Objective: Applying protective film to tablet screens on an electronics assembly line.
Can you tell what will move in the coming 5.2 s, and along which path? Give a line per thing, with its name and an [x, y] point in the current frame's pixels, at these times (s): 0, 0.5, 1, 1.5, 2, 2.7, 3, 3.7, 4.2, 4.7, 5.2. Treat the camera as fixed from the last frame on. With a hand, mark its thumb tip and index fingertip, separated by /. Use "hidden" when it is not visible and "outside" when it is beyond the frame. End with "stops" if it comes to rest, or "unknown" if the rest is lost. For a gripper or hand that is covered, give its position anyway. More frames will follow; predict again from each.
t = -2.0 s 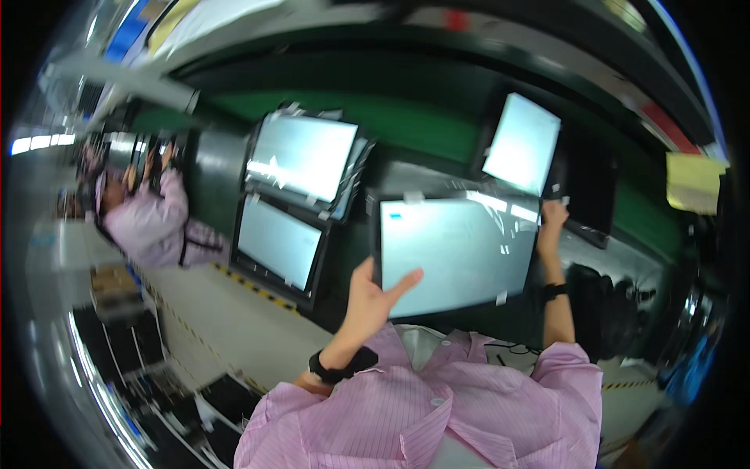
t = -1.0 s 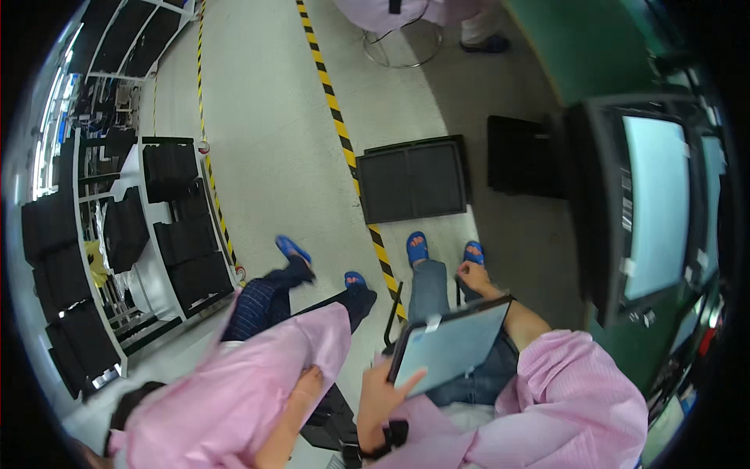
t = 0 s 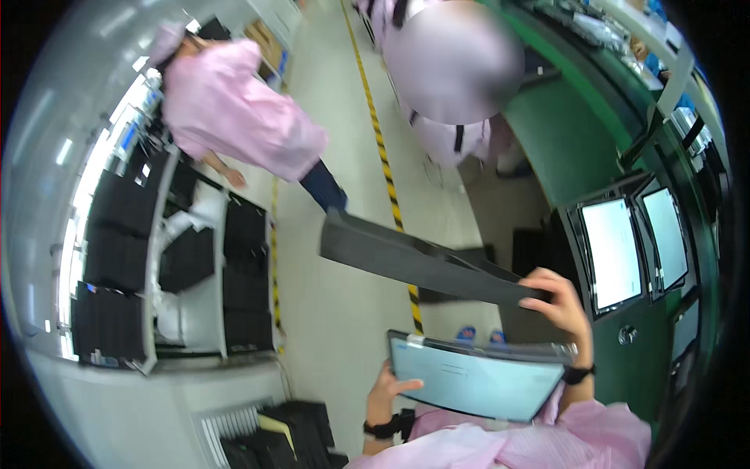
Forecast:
grey tablet with clear film: [478, 378] [492, 329] [613, 372] [609, 364] [586, 357] [626, 379] [653, 372] hidden hidden hidden hidden
black foam two-slot tray: [428, 260] [658, 369] [613, 406] stops
grey tablet with clear film: hidden hidden hidden hidden hidden hidden [630, 437] [644, 449] hidden hidden hidden
left hand: [422, 383]/[417, 358] [483, 287]/[501, 257] [602, 351]/[605, 333] [607, 358]/[601, 338] [573, 371]/[563, 365] [614, 379]/[611, 380] [633, 376]/[632, 377] unknown
right hand: [523, 311]/[524, 292] outside [579, 462]/[587, 457] unknown

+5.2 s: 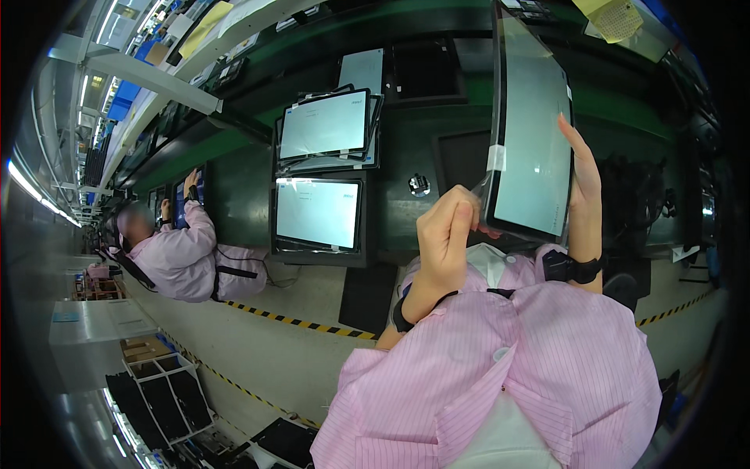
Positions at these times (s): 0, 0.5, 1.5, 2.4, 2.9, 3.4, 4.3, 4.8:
grey tablet with clear film: [531, 135] [521, 135] [512, 152] [512, 160] [483, 177] [567, 160] [577, 180] [593, 171]
left hand: [462, 203]/[478, 215] [458, 232]/[460, 219] [487, 274]/[457, 196] [485, 311]/[433, 229] [370, 130]/[381, 122] [546, 204]/[541, 220] [370, 168]/[401, 196] [528, 109]/[536, 151]
right hand: [559, 119]/[543, 112] [556, 116]/[541, 106] [550, 122]/[546, 115] [566, 132]/[559, 114] [562, 155]/[547, 131] [530, 110]/[519, 149] [544, 71]/[554, 133] [557, 57]/[564, 102]

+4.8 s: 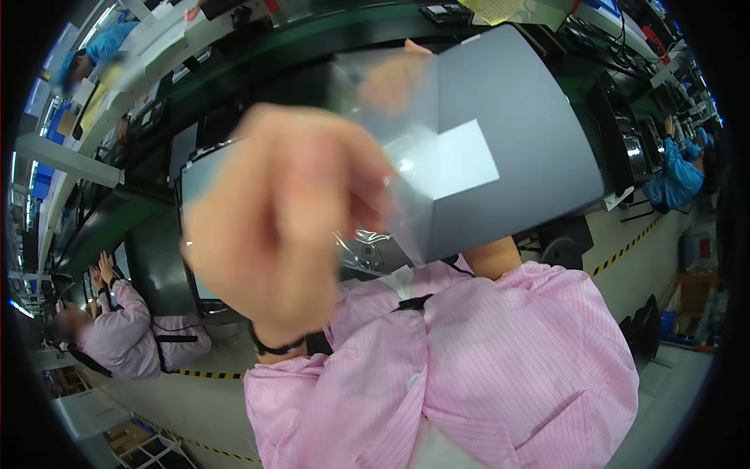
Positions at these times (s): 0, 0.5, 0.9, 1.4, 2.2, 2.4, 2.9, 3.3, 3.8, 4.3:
grey tablet with clear film: [463, 158] [491, 189] [467, 203] [393, 251] [241, 226] [251, 234] [297, 296] [275, 307] [238, 289] [266, 191]
left hand: [293, 129]/[351, 166] [397, 165]/[451, 220] [382, 135]/[394, 185] [402, 141]/[390, 162] [138, 204]/[182, 195] [138, 192]/[179, 197] [141, 174]/[188, 190] [167, 196]/[170, 193] [142, 208]/[164, 202] [199, 191]/[207, 193]
right hand: [417, 48]/[427, 94] [447, 61]/[439, 110] [440, 69]/[427, 111] [426, 72]/[421, 124] [440, 223]/[441, 205] [454, 174]/[445, 168] [443, 110]/[430, 119] [359, 23]/[354, 46] [392, 333]/[363, 281] [380, 162]/[372, 152]

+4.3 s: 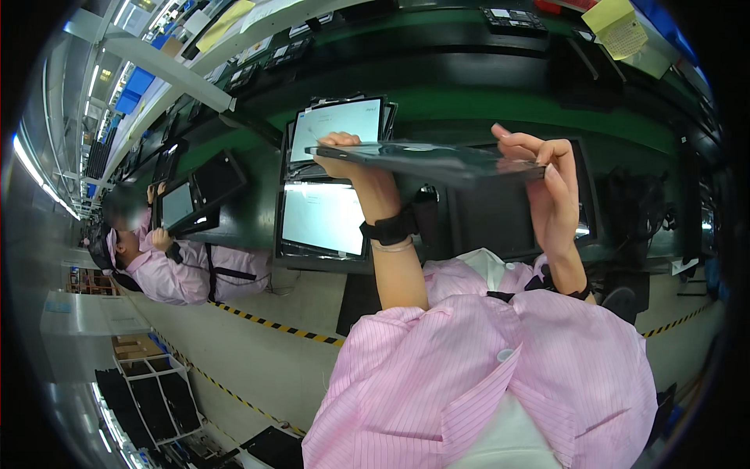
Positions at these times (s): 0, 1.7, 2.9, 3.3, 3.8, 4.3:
grey tablet with clear film: [434, 162] [551, 162] [494, 199] [476, 170] stops
grey tablet with clear film: hidden hidden [551, 201] [550, 178] [538, 187] [527, 159]
left hand: [325, 143]/[333, 147] [495, 320]/[462, 290] [477, 251]/[457, 243] [520, 188]/[505, 157] [539, 177]/[531, 166] [496, 160]/[487, 125]
right hand: [548, 170]/[539, 158] [593, 123]/[579, 115] [562, 181]/[578, 174] [566, 178]/[577, 171] [555, 202]/[561, 187] [592, 130]/[609, 114]

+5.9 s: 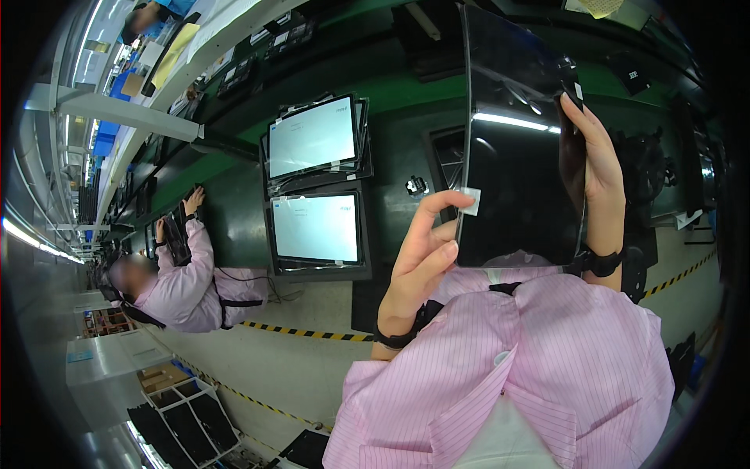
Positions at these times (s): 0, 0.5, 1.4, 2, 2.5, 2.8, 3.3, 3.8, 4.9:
grey tablet with clear film: [521, 147] [522, 156] [498, 173] [573, 171] [585, 216] [586, 211] [604, 196] [589, 225] [576, 225]
left hand: [452, 245]/[457, 193] [444, 280]/[454, 234] [386, 161]/[408, 136] [540, 170]/[542, 208] [449, 181]/[468, 214] [432, 135]/[453, 171] [489, 103]/[498, 143] [504, 77]/[524, 117] [592, 160]/[587, 186]
right hand: [569, 99]/[563, 93] [579, 101]/[566, 85] [549, 132]/[543, 102] [556, 88]/[535, 112] [576, 75]/[587, 152] [586, 56]/[599, 128] [590, 43]/[601, 105] [618, 77]/[609, 99] [604, 66]/[580, 123]

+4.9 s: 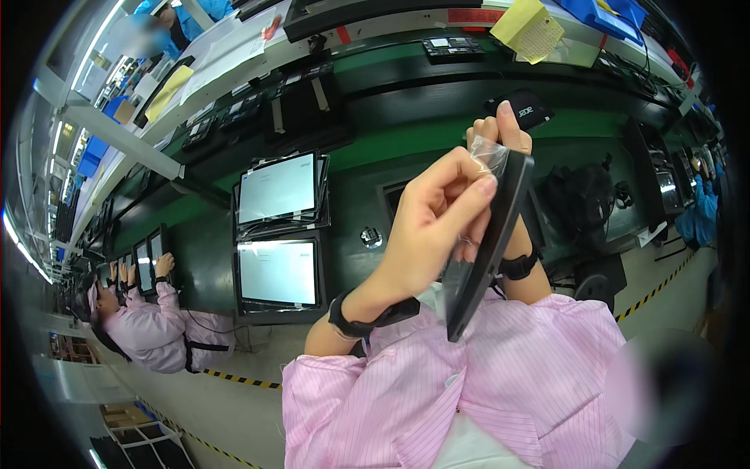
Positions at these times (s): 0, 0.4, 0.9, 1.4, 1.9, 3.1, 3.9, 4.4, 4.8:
grey tablet with clear film: [490, 240] [456, 189] [381, 221] [359, 270] [345, 296] [302, 316] [408, 229] [360, 297] [350, 294]
tablet with black Acer logo screen: [521, 111] [521, 111] [521, 111] [498, 115] [479, 95] [255, 198] [255, 198] hidden hidden
left hand: [486, 181]/[487, 203] [444, 203]/[426, 171] [287, 253]/[322, 228] [229, 341]/[278, 308] [231, 380]/[271, 343] [208, 374]/[238, 361] [245, 177]/[293, 195] [214, 191]/[255, 217] [205, 215]/[238, 218]
right hand: [510, 105]/[492, 158] [507, 123]/[486, 161] [467, 139]/[468, 137] [477, 137]/[492, 115] [494, 112]/[483, 97] [319, 225]/[284, 204] [439, 150]/[439, 159] [388, 109]/[387, 112] [432, 95]/[424, 92]

